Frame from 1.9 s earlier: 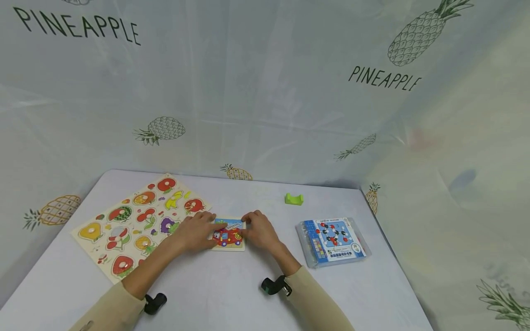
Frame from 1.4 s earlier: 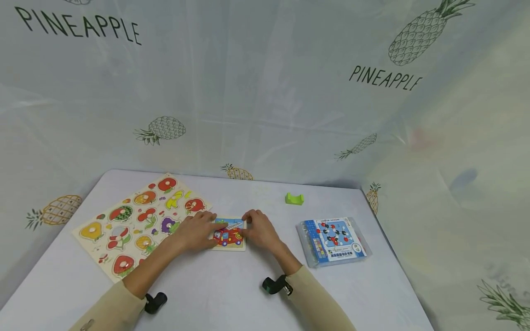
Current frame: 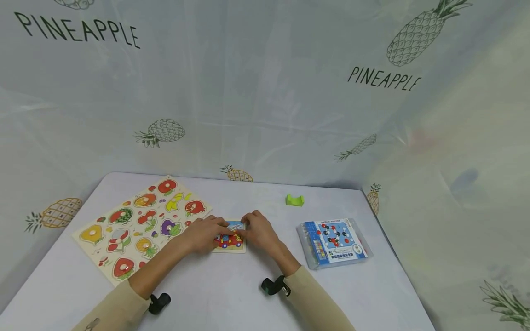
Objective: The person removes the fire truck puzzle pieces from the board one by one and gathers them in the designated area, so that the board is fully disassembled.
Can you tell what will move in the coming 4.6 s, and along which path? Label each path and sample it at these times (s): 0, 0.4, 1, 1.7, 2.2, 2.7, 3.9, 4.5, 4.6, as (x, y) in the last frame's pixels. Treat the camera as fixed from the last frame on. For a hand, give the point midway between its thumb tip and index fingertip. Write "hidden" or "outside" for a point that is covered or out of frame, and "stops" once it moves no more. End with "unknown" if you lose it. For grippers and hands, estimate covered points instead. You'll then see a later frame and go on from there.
blue puzzle piece with ladder tip: (239, 225) (240, 225) (239, 225) (239, 224) (238, 223) (237, 223) (272, 225) stops
right hand: (239, 230) (239, 231) (240, 230) (239, 228) (240, 226) (240, 224) (275, 223) stops

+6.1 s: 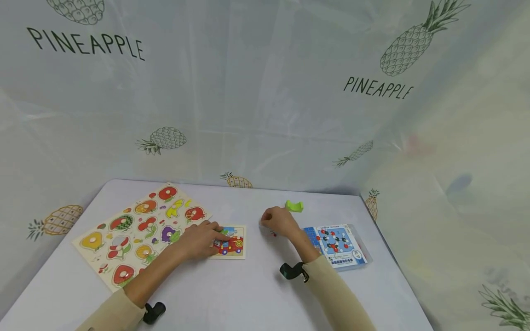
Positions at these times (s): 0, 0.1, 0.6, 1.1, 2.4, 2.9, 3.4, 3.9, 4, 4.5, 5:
blue puzzle piece with ladder and leaves: (230, 232) (230, 232) (230, 232) (230, 232) (229, 232) (227, 233) (230, 231) (245, 223) (248, 223) (257, 228) (259, 229)
right hand: (262, 226) (256, 226) (236, 236) (234, 238) (232, 236) (230, 235) (233, 231) (249, 222) (252, 222) (261, 228) (264, 229)

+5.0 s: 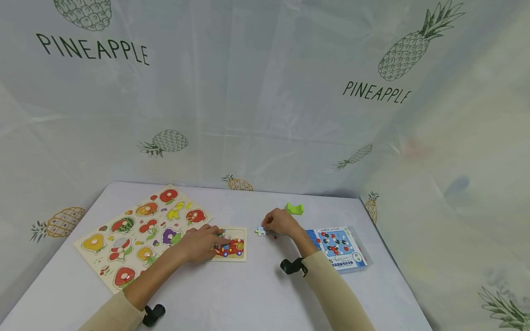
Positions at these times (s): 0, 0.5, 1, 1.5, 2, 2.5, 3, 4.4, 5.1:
right hand: (265, 231) (265, 231) (265, 231) (264, 231) (243, 236) (225, 239) (225, 239) (223, 233) (225, 230)

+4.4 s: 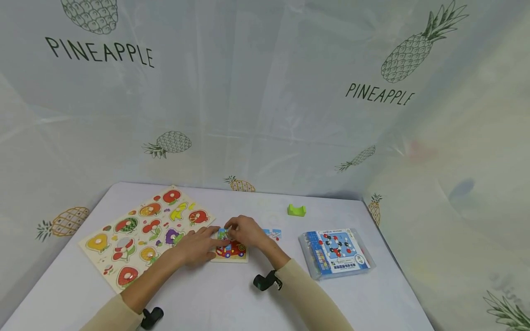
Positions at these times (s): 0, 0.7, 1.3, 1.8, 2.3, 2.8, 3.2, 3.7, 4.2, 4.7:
blue puzzle piece with green tree: (224, 234) (226, 232) (249, 227) (252, 230) (254, 231) (254, 232) (254, 232) (254, 232) (254, 233) (254, 236)
right hand: (226, 234) (228, 231) (252, 226) (255, 230) (256, 231) (256, 231) (256, 231) (255, 231) (254, 232) (248, 234)

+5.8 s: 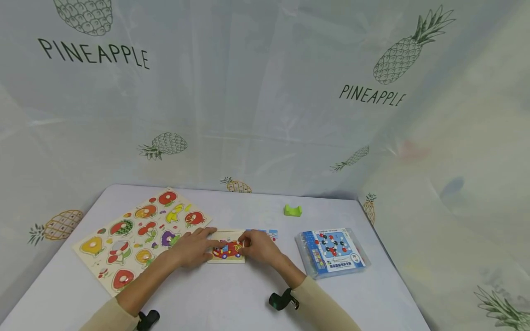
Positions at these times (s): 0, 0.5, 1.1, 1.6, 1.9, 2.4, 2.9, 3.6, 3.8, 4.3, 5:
red and yellow puzzle piece: (238, 247) (238, 247) (238, 247) (237, 247) (238, 246) (240, 242) (262, 238) (273, 245) stops
right hand: (238, 251) (239, 250) (238, 248) (239, 248) (239, 247) (244, 243) (267, 239) (277, 246) (276, 246) stops

